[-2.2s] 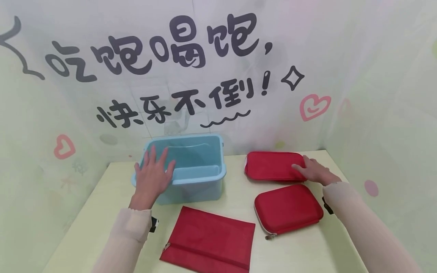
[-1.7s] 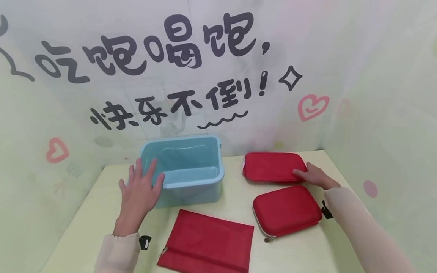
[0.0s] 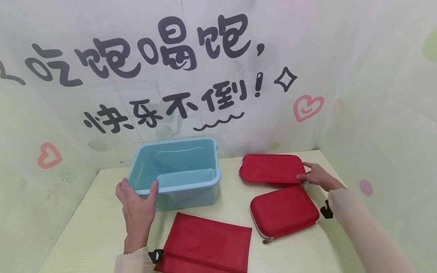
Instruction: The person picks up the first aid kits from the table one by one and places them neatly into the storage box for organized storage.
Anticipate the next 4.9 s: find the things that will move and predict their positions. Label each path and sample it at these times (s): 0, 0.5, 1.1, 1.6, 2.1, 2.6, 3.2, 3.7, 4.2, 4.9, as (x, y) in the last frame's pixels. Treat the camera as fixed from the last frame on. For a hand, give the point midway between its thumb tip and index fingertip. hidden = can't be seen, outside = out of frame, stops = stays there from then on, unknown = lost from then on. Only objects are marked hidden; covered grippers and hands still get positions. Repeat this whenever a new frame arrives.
slim red zippered first aid case: (272, 168) (274, 168) (274, 158) (264, 145) (233, 141) (206, 147) (188, 156) (181, 163) (183, 167) (186, 174)
right hand: (295, 170) (297, 165) (298, 159) (290, 146) (263, 139) (234, 141) (211, 145) (199, 148) (194, 156) (231, 145)

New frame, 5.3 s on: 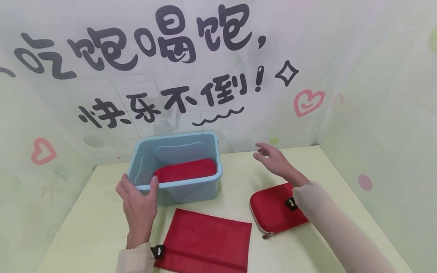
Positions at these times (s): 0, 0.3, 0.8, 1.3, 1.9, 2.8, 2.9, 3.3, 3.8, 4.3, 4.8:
thick red hard-shell first aid case: (279, 208) (279, 208) (279, 208) (279, 208) (284, 206) (282, 204) (283, 203) (282, 198) (276, 181) (267, 165) (238, 152)
right hand: (249, 150) (262, 159) (277, 173) (285, 186) (288, 188) (292, 191) (292, 190) (292, 183) (291, 170) (283, 154) (257, 141)

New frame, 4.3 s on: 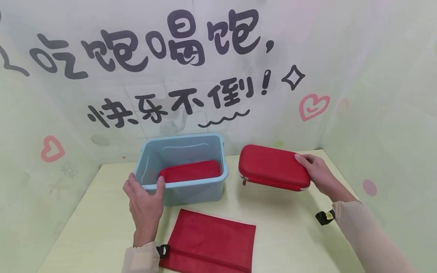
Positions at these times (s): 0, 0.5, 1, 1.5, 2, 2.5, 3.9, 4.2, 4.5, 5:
thick red hard-shell first aid case: (274, 167) (246, 153) (217, 149) (197, 152) (186, 154) (179, 158) (186, 170) stops
right hand: (288, 157) (263, 143) (237, 139) (217, 139) (205, 140) (197, 140) (225, 147) (234, 154) (242, 167) (249, 185)

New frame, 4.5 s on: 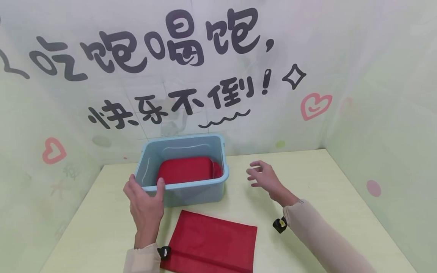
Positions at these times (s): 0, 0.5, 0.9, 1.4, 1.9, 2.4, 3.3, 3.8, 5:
flat red zippered first aid pouch: (210, 243) (210, 243) (210, 243) (210, 243) (210, 243) (210, 244) (220, 240) (233, 238) (247, 217)
right hand: (242, 168) (250, 185) (248, 197) (245, 208) (240, 221) (238, 228) (241, 220) (250, 211) (267, 188)

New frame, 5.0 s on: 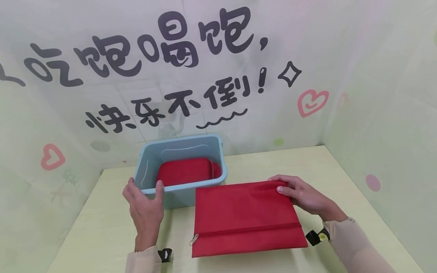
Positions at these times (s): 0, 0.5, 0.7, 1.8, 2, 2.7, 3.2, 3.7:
flat red zippered first aid pouch: (246, 217) (238, 202) (232, 190) (199, 155) (194, 152) (186, 161) (184, 164) (186, 167)
right hand: (265, 187) (259, 172) (254, 165) (221, 136) (216, 134) (204, 137) (198, 139) (209, 139)

